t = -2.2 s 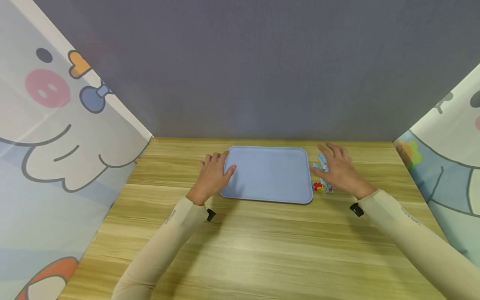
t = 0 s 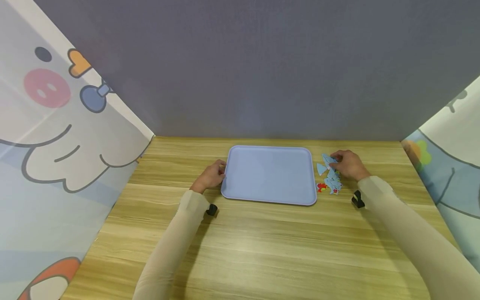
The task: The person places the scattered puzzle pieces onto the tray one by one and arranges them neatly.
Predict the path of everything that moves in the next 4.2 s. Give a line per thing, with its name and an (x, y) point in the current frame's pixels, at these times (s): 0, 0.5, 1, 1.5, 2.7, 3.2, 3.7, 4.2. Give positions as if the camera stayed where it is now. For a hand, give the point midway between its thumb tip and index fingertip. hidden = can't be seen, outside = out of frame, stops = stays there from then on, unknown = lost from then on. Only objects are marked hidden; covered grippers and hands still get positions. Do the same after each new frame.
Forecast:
small light-blue patterned puzzle piece: (331, 161) (331, 161) (329, 161) (328, 161) (300, 154) (283, 155) (266, 160) (254, 163)
right hand: (335, 161) (333, 162) (328, 160) (328, 161) (299, 156) (280, 158) (262, 163) (249, 166)

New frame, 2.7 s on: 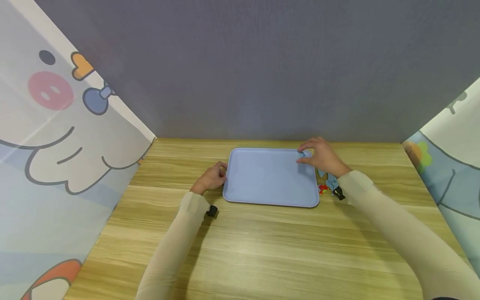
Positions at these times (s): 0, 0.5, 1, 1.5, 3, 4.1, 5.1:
small light-blue patterned puzzle piece: (301, 155) (284, 157) (267, 161) (255, 165) (242, 165) stops
right hand: (300, 157) (281, 160) (264, 165) (250, 168) (236, 168) (253, 159) (287, 155)

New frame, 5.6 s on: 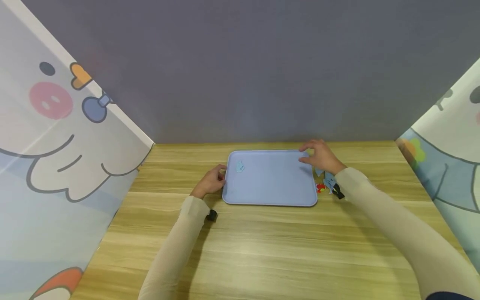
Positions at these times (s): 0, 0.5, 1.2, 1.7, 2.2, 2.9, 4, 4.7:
narrow light-blue puzzle piece: (327, 174) (327, 174) (327, 174) (327, 174) (329, 174) (329, 174) (309, 163) (289, 164)
right hand: (302, 156) (313, 159) (326, 167) (329, 172) (328, 176) (329, 175) (309, 164) (288, 166)

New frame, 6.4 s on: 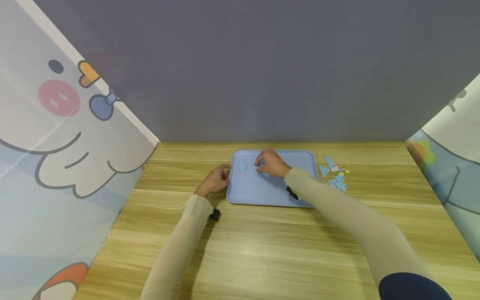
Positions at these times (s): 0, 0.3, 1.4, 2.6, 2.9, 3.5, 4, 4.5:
right hand: (256, 169) (253, 170) (256, 163) (278, 158) (285, 156) (303, 155) (315, 156) (328, 159)

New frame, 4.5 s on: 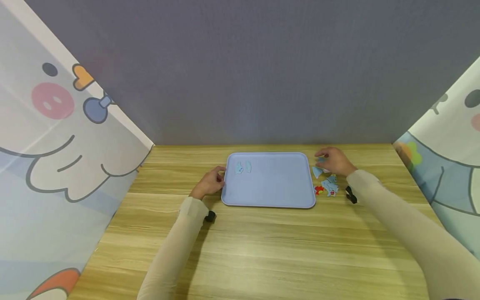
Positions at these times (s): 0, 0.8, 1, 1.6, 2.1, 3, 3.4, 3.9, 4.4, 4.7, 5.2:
long blue puzzle piece with white end: (322, 161) (323, 165) (324, 166) (324, 165) (322, 162) (307, 159) (298, 161) (290, 163) (284, 163) (278, 166) (271, 167)
right hand: (320, 161) (324, 167) (325, 168) (325, 168) (323, 163) (305, 160) (297, 162) (289, 165) (282, 165) (277, 167) (270, 170)

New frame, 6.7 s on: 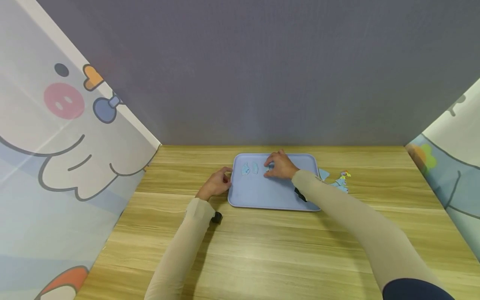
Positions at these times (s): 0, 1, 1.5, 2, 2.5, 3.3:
right hand: (265, 173) (276, 166) (289, 164) (307, 162) (323, 166) (324, 176)

